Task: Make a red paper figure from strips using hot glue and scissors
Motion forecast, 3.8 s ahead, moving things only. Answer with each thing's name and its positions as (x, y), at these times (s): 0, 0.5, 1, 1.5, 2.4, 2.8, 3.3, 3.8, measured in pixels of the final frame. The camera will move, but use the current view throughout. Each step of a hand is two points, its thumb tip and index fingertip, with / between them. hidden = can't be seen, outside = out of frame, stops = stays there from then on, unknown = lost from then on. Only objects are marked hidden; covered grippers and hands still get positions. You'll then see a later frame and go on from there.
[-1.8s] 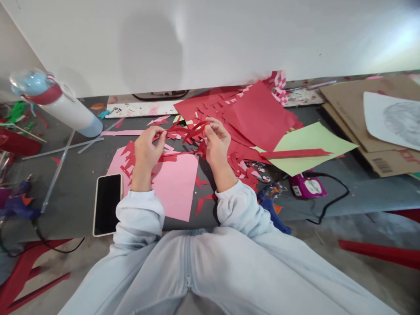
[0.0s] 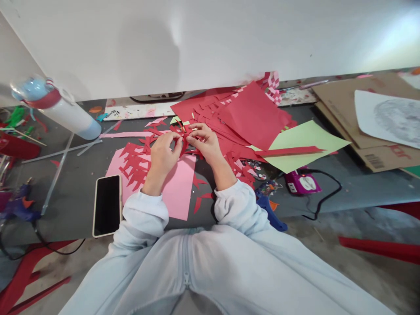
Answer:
left hand: (179, 139)/(179, 141) (179, 140)/(179, 141) (179, 139)/(177, 141) (182, 139)/(180, 139) (178, 138)/(178, 139) (175, 131)/(171, 134) (179, 133)/(174, 136) (181, 134)/(175, 137)
right hand: (185, 139)/(187, 140) (186, 137)/(192, 135) (186, 137)/(187, 137) (185, 138)/(186, 138) (185, 137)/(186, 139) (193, 127)/(192, 131) (182, 137)/(181, 140) (180, 139)/(184, 144)

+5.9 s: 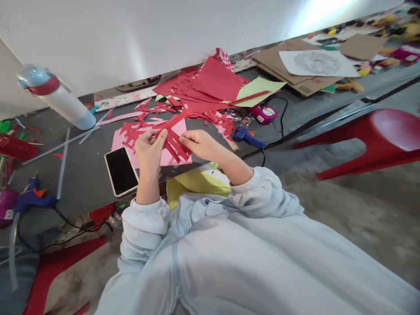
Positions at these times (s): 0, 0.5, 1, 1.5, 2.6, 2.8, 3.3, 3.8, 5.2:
red woven paper strip figure: (173, 140) (183, 139) (189, 136) stops
short red paper strip: hidden hidden (168, 105) (168, 105) (168, 105) (168, 105) (168, 105) (168, 105) (201, 148)
left hand: (168, 129)/(164, 132) (178, 130)/(176, 133) (184, 125)/(182, 129) (184, 132)/(183, 137) (177, 136)/(179, 137) (166, 128)/(167, 130) (177, 122)/(177, 126) (175, 118)/(176, 117) (193, 155)/(187, 155)
right hand: (178, 139)/(186, 149) (188, 139)/(191, 148) (195, 139)/(197, 145) (207, 139)/(218, 148) (204, 135)/(201, 140) (204, 135)/(201, 141) (205, 132)/(201, 138) (206, 132)/(203, 138) (204, 152)/(204, 155)

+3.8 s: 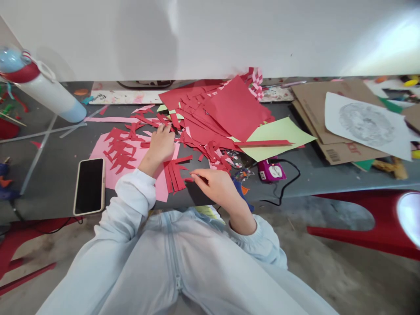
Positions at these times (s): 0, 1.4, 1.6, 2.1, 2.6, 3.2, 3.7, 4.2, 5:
short red paper strip: (167, 123) (178, 197) (179, 201) (182, 197) (182, 199) (182, 194) (181, 191) (181, 188) (179, 183)
left hand: (171, 140)/(174, 136) (170, 198)/(165, 192) (172, 202)/(168, 194) (171, 192)/(175, 183) (172, 186)/(178, 183) (172, 184)/(176, 183) (172, 183)/(176, 182) (171, 183)/(176, 181) (168, 198)/(177, 197)
right hand: (194, 177)/(190, 178) (184, 195)/(184, 198) (184, 198)/(182, 198) (187, 197)/(184, 195) (188, 198)/(185, 198) (186, 193)/(185, 192) (184, 191)/(185, 189) (184, 188)/(185, 187) (183, 182)/(182, 182)

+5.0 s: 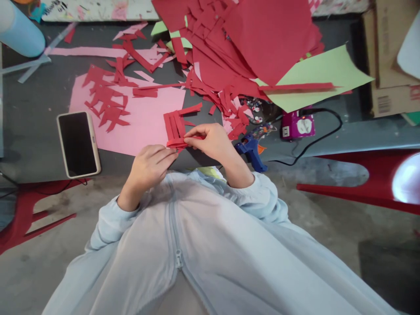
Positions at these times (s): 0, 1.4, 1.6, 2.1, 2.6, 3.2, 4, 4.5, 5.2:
left hand: (167, 159)/(178, 157) (167, 156)/(176, 149) (165, 155)/(175, 149) (168, 155)/(174, 150) (175, 156)/(178, 145) (175, 154)/(174, 139) (170, 156)/(171, 139) stops
right hand: (185, 140)/(184, 140) (181, 135)/(179, 135) (181, 133)/(178, 133) (180, 132)/(177, 132) (178, 134)/(177, 134) (179, 120)/(175, 122) (174, 137)/(176, 131) (181, 149)/(176, 130) (183, 132)/(180, 134)

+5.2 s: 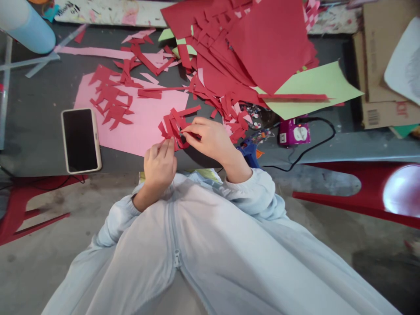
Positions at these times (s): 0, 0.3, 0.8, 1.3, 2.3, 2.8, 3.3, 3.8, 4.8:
short red paper strip: hidden hidden hidden hidden (182, 137) (181, 137) (185, 137) (184, 145) (187, 137)
left hand: (171, 156)/(173, 139) (171, 155)/(173, 138) (170, 155)/(173, 138) (170, 156)/(174, 139) (174, 155)/(177, 142) (173, 154)/(180, 152) (179, 139)/(183, 134) (175, 144)/(181, 141) (185, 147)/(182, 131)
right hand: (185, 133)/(182, 135) (186, 138)/(183, 141) (184, 144)/(184, 145) (189, 130)/(186, 131) (188, 135)/(185, 124) (192, 134)/(186, 121) (189, 133)/(187, 122) (189, 126)/(187, 118) (194, 126)/(194, 126)

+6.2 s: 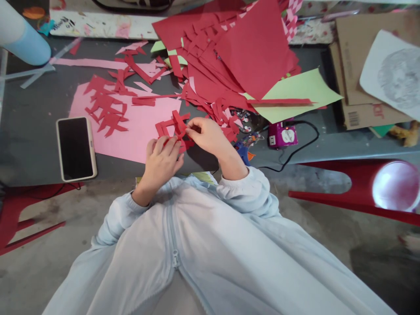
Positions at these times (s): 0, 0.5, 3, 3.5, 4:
red woven paper strip figure: (172, 128) (171, 130) (173, 135) stops
short red paper strip: (184, 144) (181, 143) (179, 142) (177, 141) (171, 142)
left hand: (181, 155)/(183, 143) (173, 154)/(176, 147) (166, 116)/(169, 123) stops
right hand: (186, 131)/(186, 134) (184, 133)/(179, 124) (195, 144)/(194, 145) (191, 148)/(192, 149) (186, 144)/(188, 146)

